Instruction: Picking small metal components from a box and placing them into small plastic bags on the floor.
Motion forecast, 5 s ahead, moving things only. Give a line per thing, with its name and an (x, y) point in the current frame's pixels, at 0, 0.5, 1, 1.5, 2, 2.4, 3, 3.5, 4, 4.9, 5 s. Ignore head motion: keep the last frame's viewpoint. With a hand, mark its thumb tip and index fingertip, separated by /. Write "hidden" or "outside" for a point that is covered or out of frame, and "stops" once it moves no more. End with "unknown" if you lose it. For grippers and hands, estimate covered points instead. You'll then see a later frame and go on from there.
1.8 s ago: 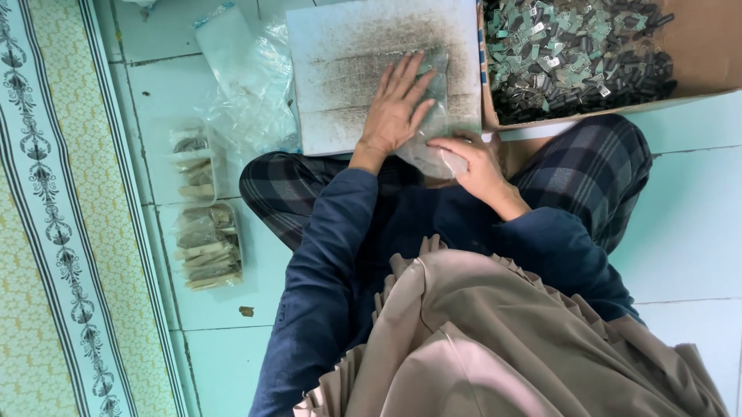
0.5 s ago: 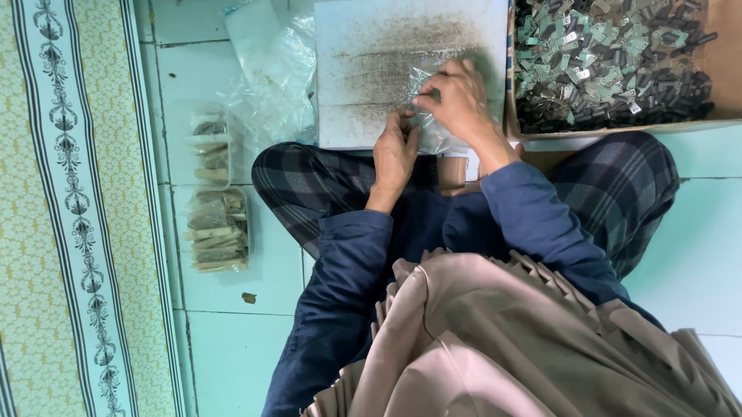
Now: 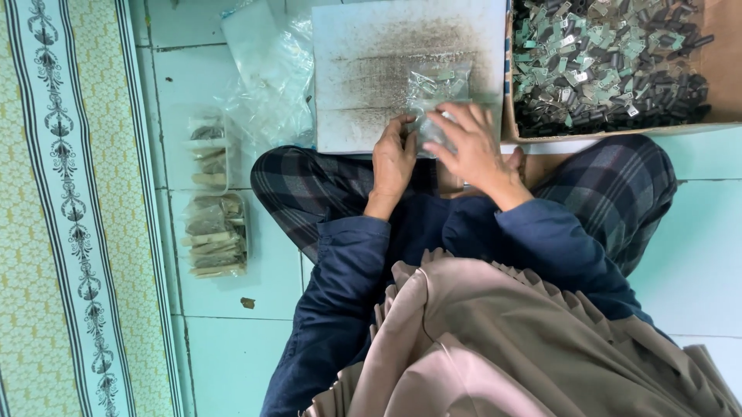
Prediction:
small clear plastic bag of metal parts: (438, 98) (441, 95) (443, 94) (441, 95) (440, 92) (440, 94) (441, 92) (439, 93) (439, 89) (440, 84) (440, 83)
left hand: (413, 135)/(412, 120) (421, 157)/(439, 112) (420, 146)/(432, 117) (420, 141)/(426, 129) (415, 119)/(413, 102) (411, 118)/(418, 106) (426, 132)/(425, 122) (420, 119)/(412, 120) (413, 119)/(418, 115) (413, 107)/(419, 99) (411, 107)/(418, 101)
right hand: (425, 142)/(428, 115) (436, 161)/(433, 130) (450, 149)/(439, 125) (455, 145)/(448, 121) (460, 113)/(464, 98) (461, 114)/(458, 109) (451, 128)/(457, 118) (456, 117)/(468, 117) (460, 121)/(459, 115) (463, 105)/(458, 99) (460, 110)/(457, 100)

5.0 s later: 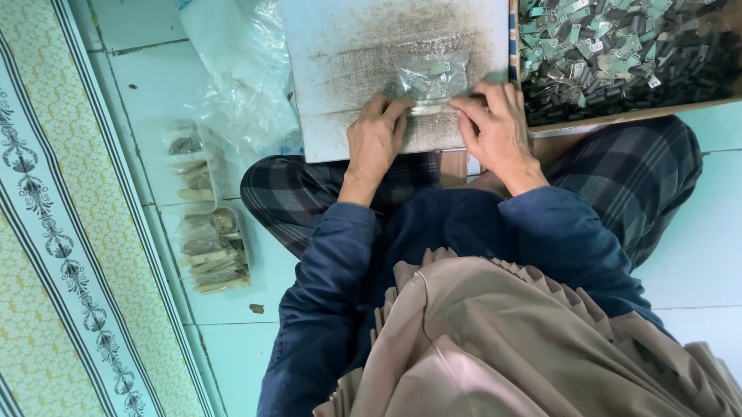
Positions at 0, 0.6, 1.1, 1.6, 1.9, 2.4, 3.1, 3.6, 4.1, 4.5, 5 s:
small clear plastic bag of metal parts: (432, 83) (434, 76) (432, 66) (434, 64) (433, 64) (433, 66) (427, 65) (433, 60) (434, 53) (429, 57) (425, 66)
piece of clear tape: hidden hidden hidden hidden hidden outside outside outside (441, 59) (443, 53) hidden
left hand: (401, 112)/(408, 106) (417, 92)/(401, 96) (411, 87)/(418, 78) (396, 91)/(426, 74) (393, 91)/(426, 73) (396, 97)/(426, 73) (393, 92)/(422, 73) (403, 85)/(421, 76) (409, 79)/(423, 75) (407, 82)/(421, 78) (408, 90)/(416, 76)
right hand: (456, 112)/(453, 102) (457, 82)/(465, 86) (451, 74)/(469, 74) outside outside outside outside outside (443, 64)/(446, 56) (443, 59)/(459, 27) (437, 69)/(448, 57)

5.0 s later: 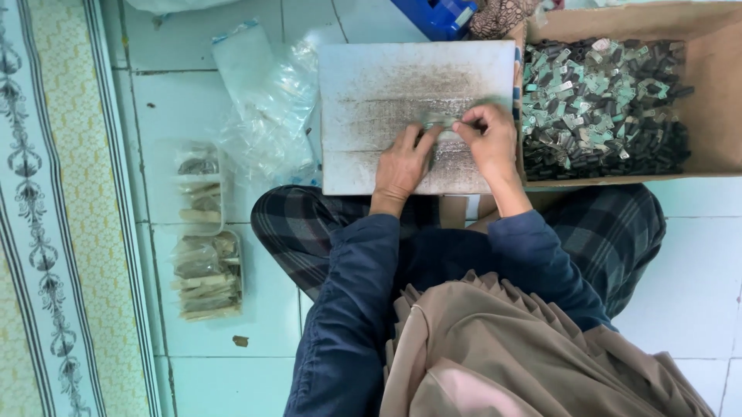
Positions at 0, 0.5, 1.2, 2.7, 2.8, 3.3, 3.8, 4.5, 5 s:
small clear plastic bag of metal parts: (445, 122) (403, 140) (186, 215) hidden hidden hidden hidden hidden hidden
brown patterned cloth: (502, 15) (502, 15) hidden outside outside (534, 145) (501, 123) (465, 121) (528, 111)
left hand: (430, 140)/(439, 129) (388, 150)/(380, 129) (169, 216)/(140, 215) (449, 98)/(457, 95) (441, 90)/(456, 83) (546, 161)/(542, 147) (500, 119)/(503, 131) (454, 126)/(458, 113) (520, 171)/(535, 140)
right hand: (453, 125)/(464, 117) (419, 145)/(419, 136) (210, 220)/(187, 203) outside outside (566, 127)/(550, 81) (501, 182)/(488, 141) (472, 178)/(467, 138) (582, 83)/(529, 87)

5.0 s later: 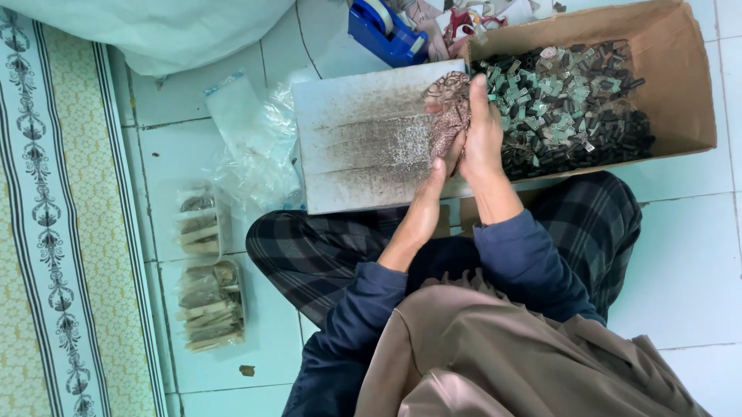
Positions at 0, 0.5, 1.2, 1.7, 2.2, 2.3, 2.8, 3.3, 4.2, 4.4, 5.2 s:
brown patterned cloth: (449, 110) (425, 73) (423, 32) (422, 5) stops
left hand: (443, 160)/(462, 135) (441, 94)/(437, 72) outside (471, 104)/(482, 82) (475, 126)/(477, 109) (482, 126)/(482, 111) (501, 112)/(502, 92) (502, 108)/(502, 91) (511, 89)/(513, 79) (510, 93)/(514, 80) (490, 104)/(491, 73)
right hand: (482, 80)/(452, 91) (472, 104)/(445, 89) (557, 95)/(550, 84) (518, 99)/(514, 83) (497, 120)/(497, 104) (499, 120)/(499, 108) (527, 113)/(524, 98) (524, 111)/(528, 88) (547, 94)/(554, 70) (544, 94)/(545, 76) (509, 84)/(507, 72)

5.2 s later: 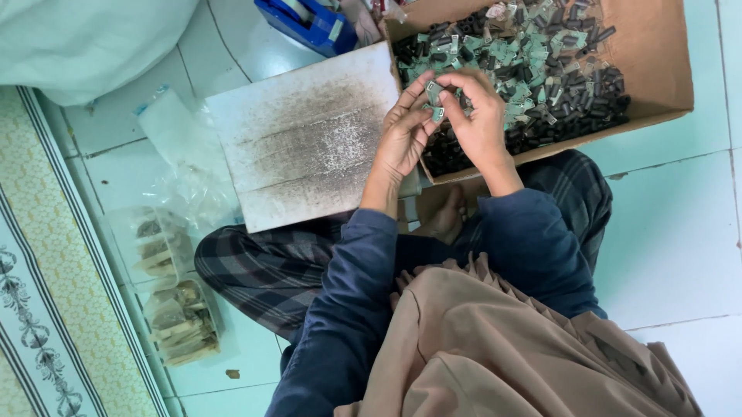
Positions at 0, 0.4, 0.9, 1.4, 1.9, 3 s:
handful of small flat metal pieces: (435, 102) (331, 134) (299, 152) (271, 134) stops
left hand: (432, 111)/(431, 73) (327, 144)/(319, 113) (300, 157)/(285, 133) (254, 147)/(240, 124) (343, 107)/(345, 82) (439, 97)/(436, 70)
right hand: (444, 93)/(439, 80) (332, 126)/(326, 119) (286, 140)/(278, 138) (276, 142)/(273, 140) (368, 102)/(365, 99) (448, 93)/(448, 85)

